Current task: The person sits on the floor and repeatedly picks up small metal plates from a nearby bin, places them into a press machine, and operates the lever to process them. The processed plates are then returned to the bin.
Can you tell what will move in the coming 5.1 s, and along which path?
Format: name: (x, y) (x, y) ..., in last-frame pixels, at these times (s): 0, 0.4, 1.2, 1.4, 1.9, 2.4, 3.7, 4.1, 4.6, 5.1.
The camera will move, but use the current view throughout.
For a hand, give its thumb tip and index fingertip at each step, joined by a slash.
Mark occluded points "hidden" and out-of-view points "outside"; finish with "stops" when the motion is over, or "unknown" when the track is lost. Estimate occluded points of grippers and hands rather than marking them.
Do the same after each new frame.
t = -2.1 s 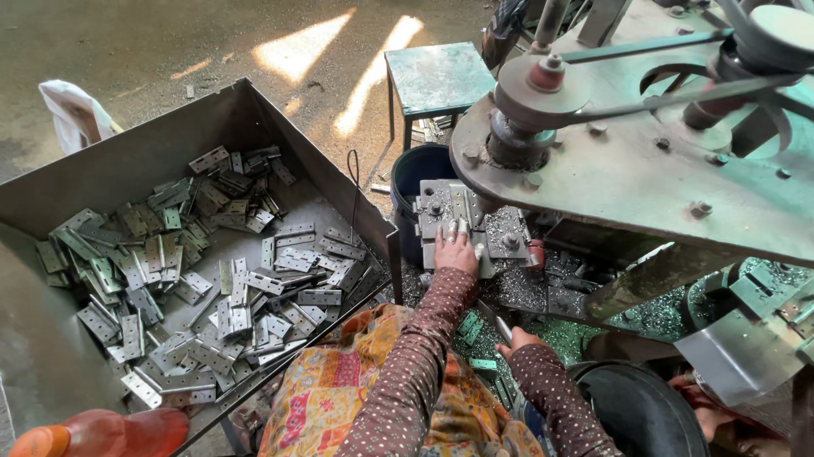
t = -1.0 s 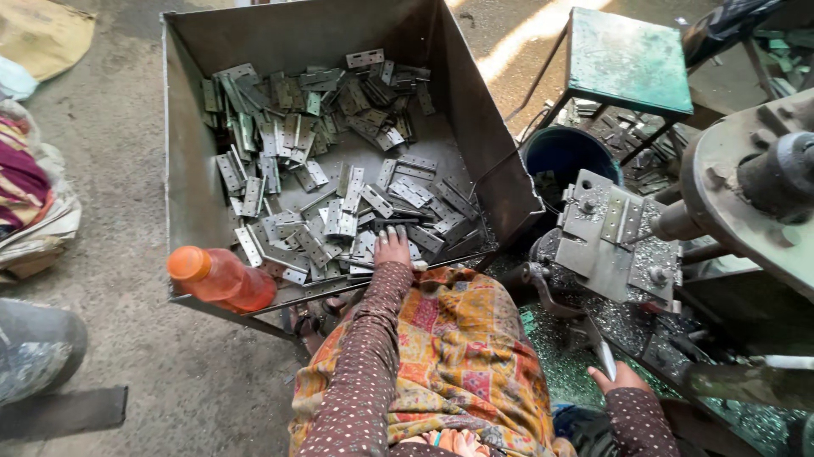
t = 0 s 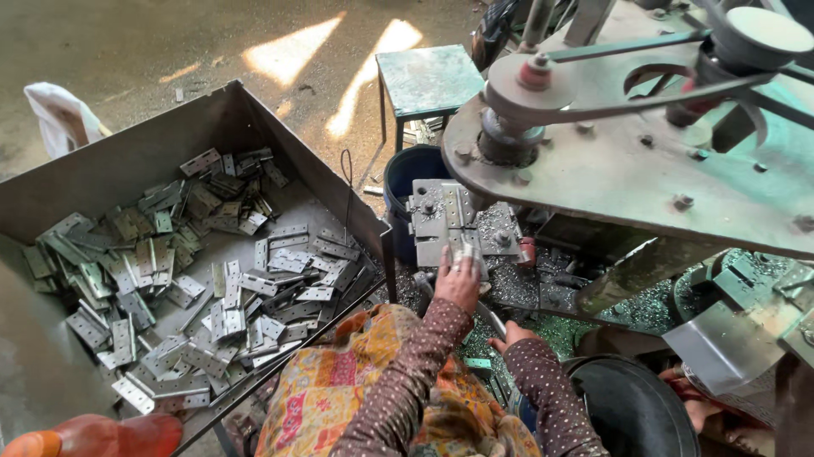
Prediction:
metal press lever handle: (496, 325) (492, 330) (491, 340) (491, 337) (488, 336) (490, 319) (495, 324) (491, 338) (490, 349) (490, 346)
steel hinge plate: (466, 250) (461, 239) (456, 229) (453, 218) (450, 207) (463, 243) (466, 250) (460, 239) (464, 241) (458, 229)
left hand: (472, 277)/(472, 250) (461, 260)/(458, 247) (458, 252)/(454, 249) (455, 247)/(451, 246) (455, 241)/(450, 244) (459, 291)/(456, 284) (472, 279)/(462, 257) (457, 262)/(455, 255) (466, 260)/(458, 243) (468, 249)/(460, 240)

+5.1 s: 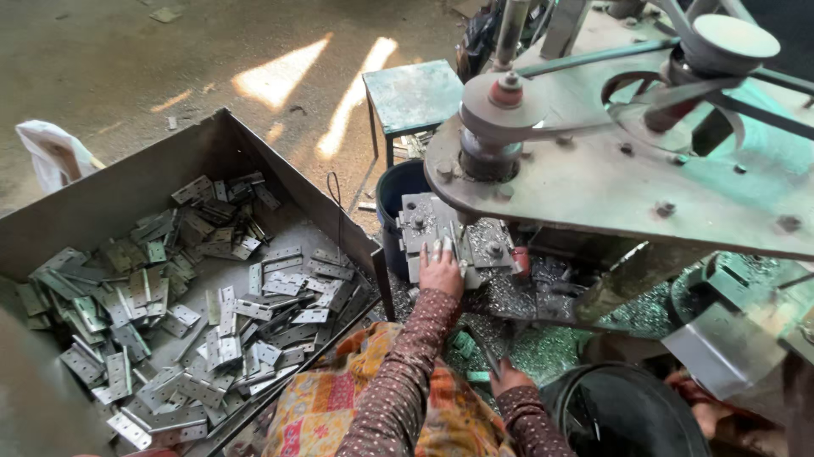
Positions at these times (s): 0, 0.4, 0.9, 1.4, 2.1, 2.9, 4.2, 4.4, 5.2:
metal press lever handle: (492, 361) (494, 357) (496, 357) (519, 347) (518, 346) (502, 337) (498, 359) (500, 354) (496, 364)
steel hinge plate: (453, 244) (450, 230) (446, 219) (461, 225) (461, 225) (461, 225) (453, 207) (453, 202) hidden
steel hinge plate: hidden hidden hidden (217, 353) (229, 342) (445, 281) (461, 244) (462, 238) (453, 229)
left hand: (463, 264)/(455, 255) (456, 255)/(451, 258) (460, 252)/(455, 250) (308, 323)/(302, 306) (232, 370)/(231, 365) (463, 283)/(450, 273) (465, 265)/(458, 262) (462, 266)/(458, 268) (458, 253)/(455, 251)
right hand: (492, 371)/(505, 362) (493, 374)/(502, 371) (494, 371)/(506, 367) (502, 365)/(522, 357) (502, 363)/(521, 354) (500, 357)/(518, 350) (497, 373)/(508, 370) (494, 371)/(504, 365) (496, 377)/(508, 373)

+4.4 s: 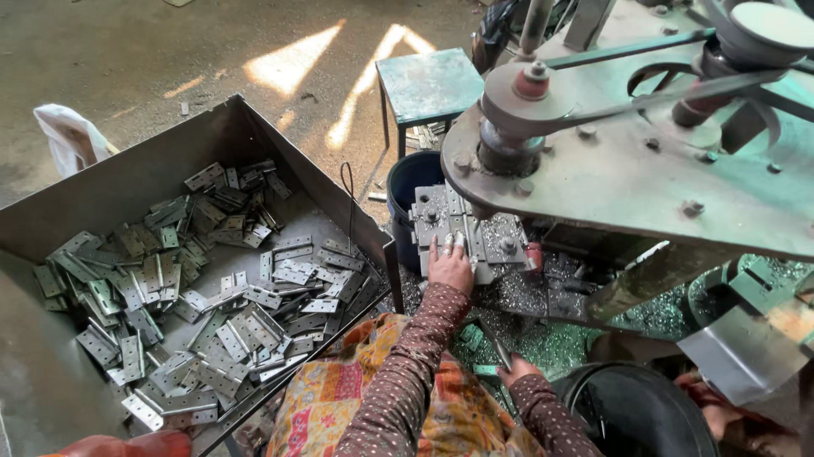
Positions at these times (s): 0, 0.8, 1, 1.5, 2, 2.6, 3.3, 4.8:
metal press lever handle: (501, 354) (497, 364) (499, 360) (501, 330) (502, 335) (503, 338) (499, 355) (511, 343)
steel hinge plate: (466, 237) (457, 228) (457, 227) (481, 278) (471, 260) (470, 262) (469, 247) (468, 220)
left hand: (465, 265)/(461, 267) (462, 252)/(458, 249) (459, 254)/(457, 251) (472, 300)/(471, 286) (457, 269)/(462, 248) (473, 293)/(463, 263) (466, 278)/(461, 266) (476, 275)/(472, 268)
right hand: (494, 371)/(505, 366) (497, 378)/(509, 374) (494, 372)/(509, 371) (499, 349)/(517, 344) (500, 353)/(517, 351) (501, 357)/(516, 356) (496, 374)/(507, 365) (505, 365)/(522, 362)

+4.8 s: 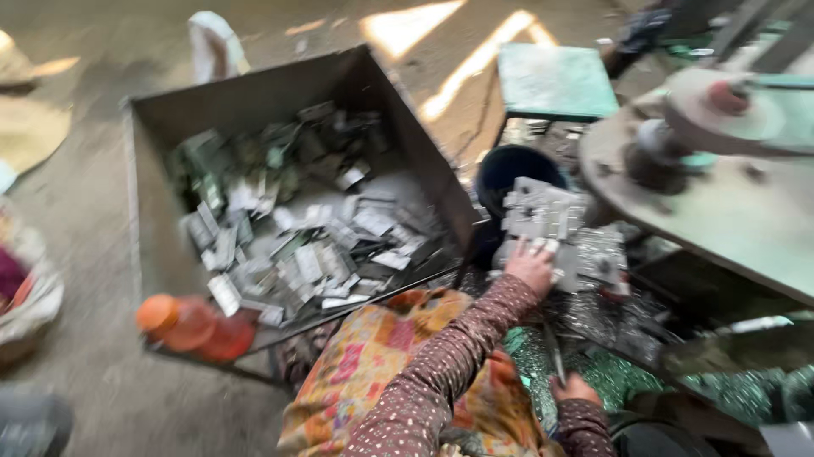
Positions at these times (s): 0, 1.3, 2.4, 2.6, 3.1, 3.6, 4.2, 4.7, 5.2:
steel hinge plate: (565, 218) (565, 218) (565, 218) (565, 218) (564, 215) (562, 209) (566, 197) hidden hidden
steel hinge plate: hidden hidden (557, 266) (557, 268) (559, 258) (557, 251) (563, 238) (560, 227) (555, 218)
left hand: (549, 280)/(546, 272) (399, 266)/(369, 246) (553, 300)/(550, 273) (561, 304)/(547, 279) (553, 282)/(541, 274) (550, 274)/(543, 265) (551, 271)/(545, 266) (546, 267)/(539, 266) (545, 260)/(540, 263)

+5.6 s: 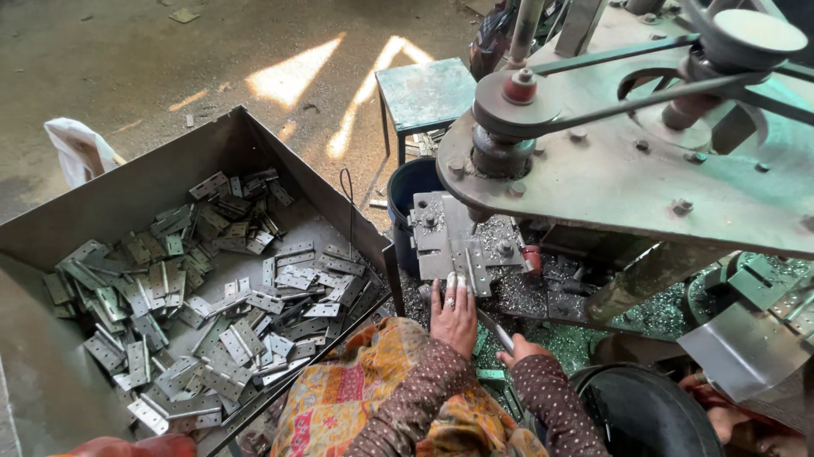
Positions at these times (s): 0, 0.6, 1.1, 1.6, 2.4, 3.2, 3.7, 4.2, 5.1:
metal press lever handle: (501, 335) (502, 332) (502, 331) (498, 355) (499, 343) (514, 352) (526, 345) (518, 341) (505, 336)
steel hinge plate: (469, 269) (460, 257) (470, 259) (467, 248) (456, 232) (463, 221) stops
steel hinge plate: hidden hidden hidden hidden hidden hidden (224, 348) (267, 313) (471, 255)
left hand: (464, 303)/(463, 276) (470, 274)/(472, 254) (471, 291)/(461, 277) (465, 276)/(461, 267) (462, 258)/(457, 261) (477, 284)/(477, 274) (264, 343)/(228, 333) (263, 328)/(259, 323) (474, 282)/(462, 270)
right hand: (498, 353)/(515, 351) (499, 353)/(515, 351) (498, 353)/(516, 351) (499, 372)/(510, 368) (498, 367)/(511, 364) (506, 370)/(522, 364) (510, 362)/(532, 349) (509, 359)/(529, 353) (504, 357)/(521, 353)

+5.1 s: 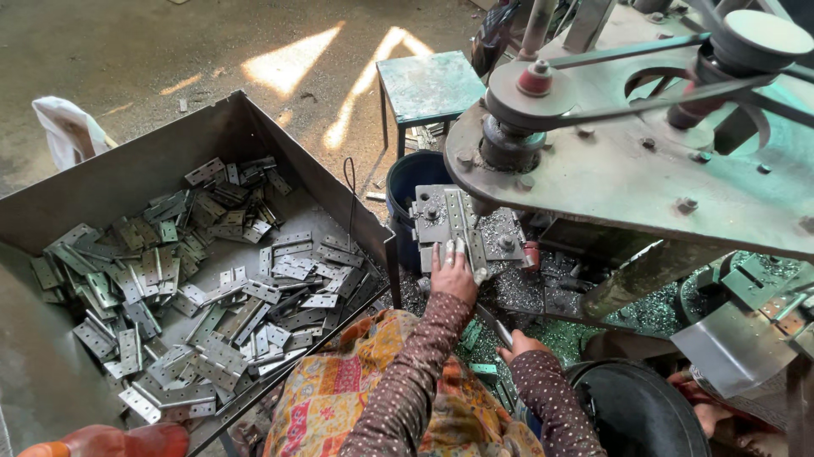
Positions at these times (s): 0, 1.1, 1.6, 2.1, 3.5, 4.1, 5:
steel hinge plate: (469, 250) (461, 239) (460, 230) (454, 218) (467, 257) (468, 244) (464, 228)
left hand: (472, 277)/(460, 265) (462, 265)/(456, 259) (463, 259)/(460, 259) (457, 260)/(456, 257) (454, 274)/(460, 254) (468, 267)/(464, 254) (463, 261)/(459, 260)

